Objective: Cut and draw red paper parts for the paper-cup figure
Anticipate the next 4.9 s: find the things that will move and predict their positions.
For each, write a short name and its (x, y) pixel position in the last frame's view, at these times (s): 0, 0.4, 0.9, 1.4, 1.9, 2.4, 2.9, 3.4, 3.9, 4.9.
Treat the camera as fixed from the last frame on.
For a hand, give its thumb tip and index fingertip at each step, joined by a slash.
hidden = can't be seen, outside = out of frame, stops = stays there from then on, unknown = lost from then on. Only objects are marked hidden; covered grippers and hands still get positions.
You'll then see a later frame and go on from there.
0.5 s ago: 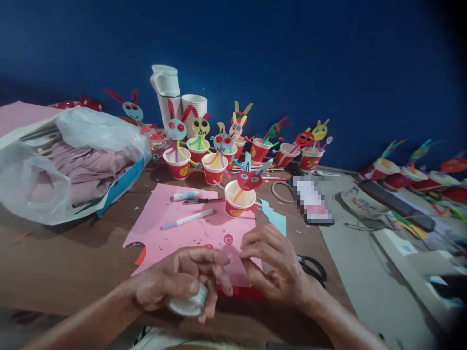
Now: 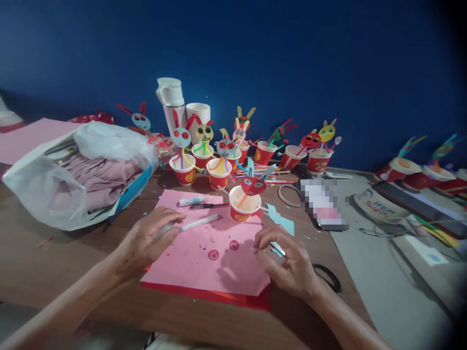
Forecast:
small red paper circle: (234, 245) (234, 245) (234, 245) (235, 246) (237, 249) (245, 251) (248, 247) (250, 247) (261, 234) (280, 213)
small white tape strip: hidden hidden (271, 238) (258, 250) (252, 251) hidden hidden hidden hidden hidden
left hand: (179, 229)/(185, 221) (174, 218)/(182, 208) (188, 231)/(192, 229) (236, 244)/(233, 244) (231, 248)/(235, 249) (246, 252)/(249, 246) (248, 248)/(246, 248) (251, 244)/(247, 250) (266, 235)/(268, 231) (278, 220)/(280, 214)
right hand: (260, 251)/(263, 253) (254, 253)/(260, 258) (277, 235)/(282, 240) (263, 246)/(266, 250) (258, 247)/(261, 251) (254, 242)/(258, 236) (253, 244)/(255, 241) (256, 240)/(260, 236) (299, 211)/(306, 207) (290, 211)/(292, 203)

